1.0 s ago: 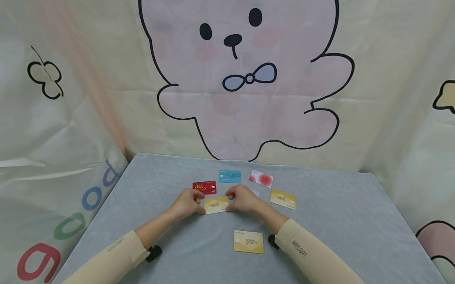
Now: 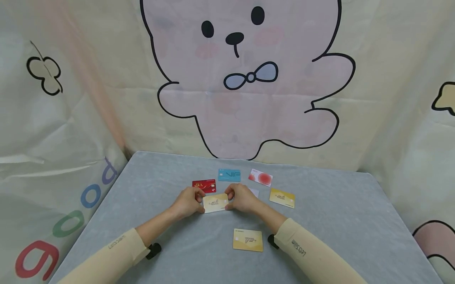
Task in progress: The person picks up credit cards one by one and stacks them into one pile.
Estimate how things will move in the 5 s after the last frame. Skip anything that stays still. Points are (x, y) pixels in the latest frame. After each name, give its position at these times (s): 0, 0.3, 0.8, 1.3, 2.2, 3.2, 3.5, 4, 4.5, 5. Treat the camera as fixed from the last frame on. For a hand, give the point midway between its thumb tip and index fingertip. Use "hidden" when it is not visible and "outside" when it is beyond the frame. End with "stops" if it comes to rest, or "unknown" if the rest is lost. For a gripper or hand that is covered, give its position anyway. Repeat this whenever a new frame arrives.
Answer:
yellow credit card: (215, 203) (215, 203) (216, 203) (219, 203) (224, 206) (236, 214) (239, 217) (244, 222) (248, 226) (250, 231)
left hand: (208, 205) (209, 205) (210, 203) (211, 202) (217, 204) (228, 212) (232, 214) (237, 218) (240, 223) (242, 227)
right hand: (227, 203) (228, 202) (229, 200) (230, 199) (236, 202) (248, 211) (252, 214) (257, 218) (260, 223) (262, 227)

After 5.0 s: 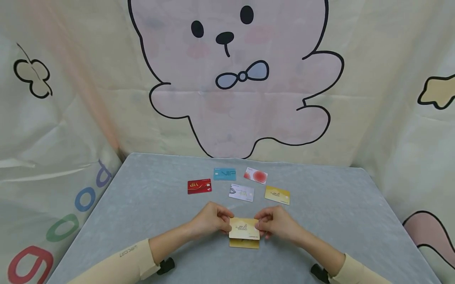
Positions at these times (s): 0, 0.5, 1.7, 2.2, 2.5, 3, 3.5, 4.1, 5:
left hand: (237, 225) (238, 228) (237, 233) (237, 233) (237, 233) (237, 233) (236, 233) (235, 231) (234, 205)
right hand: (257, 225) (258, 229) (256, 235) (257, 235) (257, 235) (258, 235) (258, 236) (258, 233) (265, 209)

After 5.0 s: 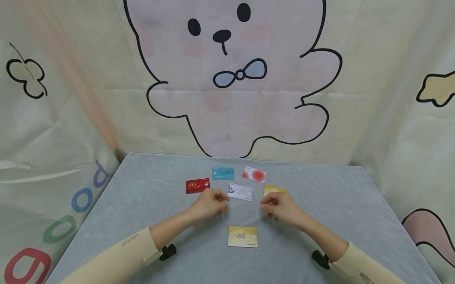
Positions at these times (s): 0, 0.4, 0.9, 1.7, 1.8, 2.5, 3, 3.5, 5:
left hand: (232, 205) (230, 194) (229, 186) (234, 184) (234, 184) (236, 189) stops
right hand: (264, 208) (266, 199) (265, 190) (257, 190) stops

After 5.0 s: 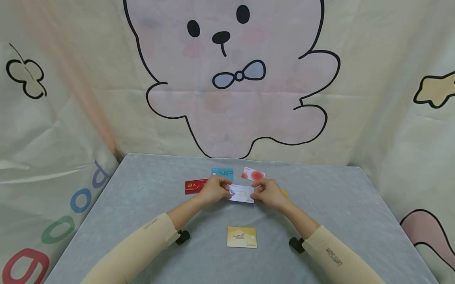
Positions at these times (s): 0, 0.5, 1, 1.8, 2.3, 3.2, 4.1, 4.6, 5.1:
pale lavender VIP card: (242, 193) (243, 197) (243, 201) (243, 208) (244, 215) (244, 228) (243, 233) stops
left hand: (236, 190) (237, 193) (237, 197) (237, 206) (239, 211) (238, 225) (237, 230) stops
right hand: (255, 193) (255, 196) (256, 199) (256, 207) (257, 213) (257, 226) (256, 233) stops

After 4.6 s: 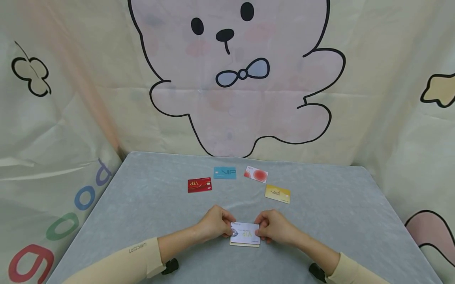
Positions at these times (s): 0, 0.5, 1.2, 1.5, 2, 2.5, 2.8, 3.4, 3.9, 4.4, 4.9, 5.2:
left hand: (239, 230) (239, 230) (238, 232) (238, 231) (237, 232) (236, 232) (234, 227) (226, 210) (213, 196) (200, 187) (192, 181) (191, 178)
right hand: (258, 233) (258, 233) (258, 234) (258, 234) (258, 234) (258, 234) (258, 233) (258, 210) (250, 199) (239, 191) (233, 186) (228, 182)

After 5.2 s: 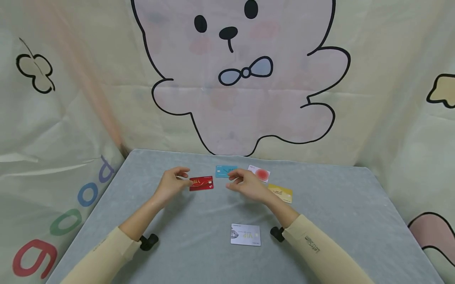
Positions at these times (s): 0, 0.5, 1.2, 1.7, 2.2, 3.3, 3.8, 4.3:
right hand: (230, 181) (220, 179) (213, 179) (213, 181) (212, 183) (214, 180) (216, 180) (221, 182)

